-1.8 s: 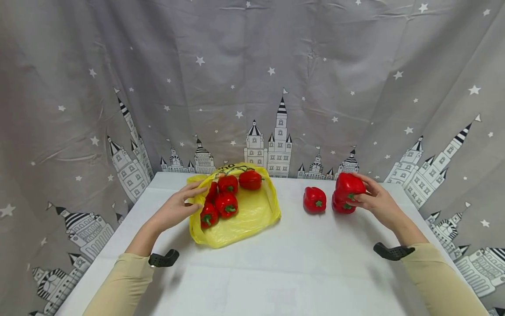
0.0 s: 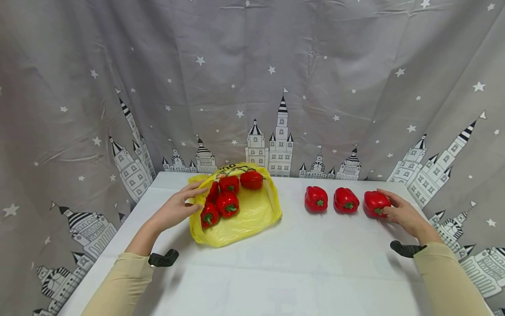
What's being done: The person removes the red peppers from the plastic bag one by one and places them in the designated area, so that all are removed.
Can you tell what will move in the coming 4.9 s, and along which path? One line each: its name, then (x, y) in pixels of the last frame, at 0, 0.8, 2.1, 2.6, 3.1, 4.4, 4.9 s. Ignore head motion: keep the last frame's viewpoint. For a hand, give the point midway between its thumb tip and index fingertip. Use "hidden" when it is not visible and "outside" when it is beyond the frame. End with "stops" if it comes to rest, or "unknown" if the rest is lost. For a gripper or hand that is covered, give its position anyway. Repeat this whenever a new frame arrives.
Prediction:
right hand: (368, 199) (368, 199) (349, 181) (305, 191) (268, 205) (226, 200) (219, 199)

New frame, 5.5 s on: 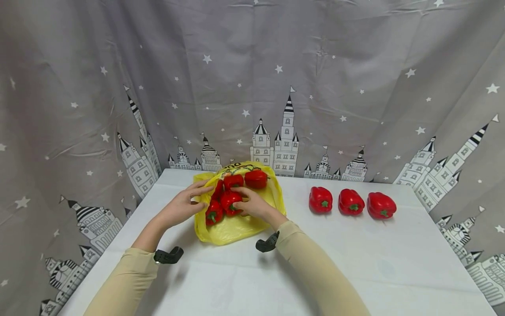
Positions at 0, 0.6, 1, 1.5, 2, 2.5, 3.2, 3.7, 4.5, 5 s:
red bell pepper: (231, 203) (237, 206) (236, 204) (235, 205) (236, 204) (238, 204) (249, 204) (268, 201) (316, 199) (349, 196)
right hand: (222, 197) (228, 199) (229, 199) (229, 198) (228, 199) (230, 199) (240, 197) (260, 195) (308, 192) (341, 186)

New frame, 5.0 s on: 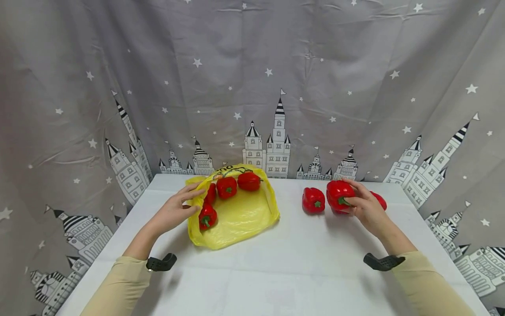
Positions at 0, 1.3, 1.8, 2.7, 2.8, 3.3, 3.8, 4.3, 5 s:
red bell pepper: (341, 196) (407, 203) (402, 209) stops
left hand: (195, 198) (195, 198) (195, 199) (196, 199) (196, 199) (195, 199) (193, 198) (188, 193) (187, 192)
right hand: (333, 186) (398, 192) (396, 200) (402, 201) (403, 201) (406, 191) (378, 178) (313, 188) (255, 201)

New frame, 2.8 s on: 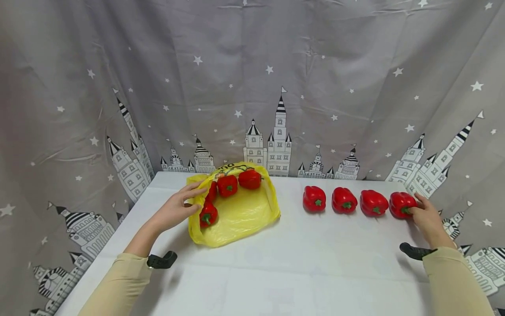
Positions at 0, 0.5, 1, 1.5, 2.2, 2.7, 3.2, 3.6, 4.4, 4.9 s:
left hand: (196, 197) (195, 197) (194, 196) (189, 191) stops
right hand: (405, 200) (408, 190) (380, 177) (314, 186) (255, 199) (233, 202) (216, 202) (205, 204) (196, 208) (200, 207)

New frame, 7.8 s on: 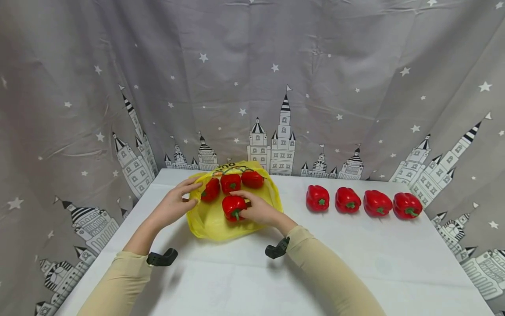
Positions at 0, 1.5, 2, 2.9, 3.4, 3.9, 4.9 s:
red bell pepper: (234, 207) (293, 214) (315, 224) (322, 231) stops
right hand: (226, 203) (283, 211) (305, 220) (311, 227) (312, 227) (316, 226) (294, 205)

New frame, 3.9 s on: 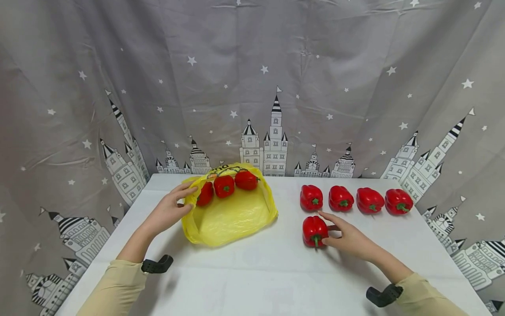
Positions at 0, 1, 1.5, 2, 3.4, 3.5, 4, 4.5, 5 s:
red bell pepper: (224, 186) (224, 186) (224, 186) (224, 186) (226, 187) (226, 187) (226, 187) (225, 197) (225, 202)
left hand: (188, 195) (187, 194) (188, 191) (187, 183) stops
right hand: (310, 225) (288, 206) (250, 207) (233, 202) (220, 183) (220, 182) (222, 184) (221, 191) (219, 199)

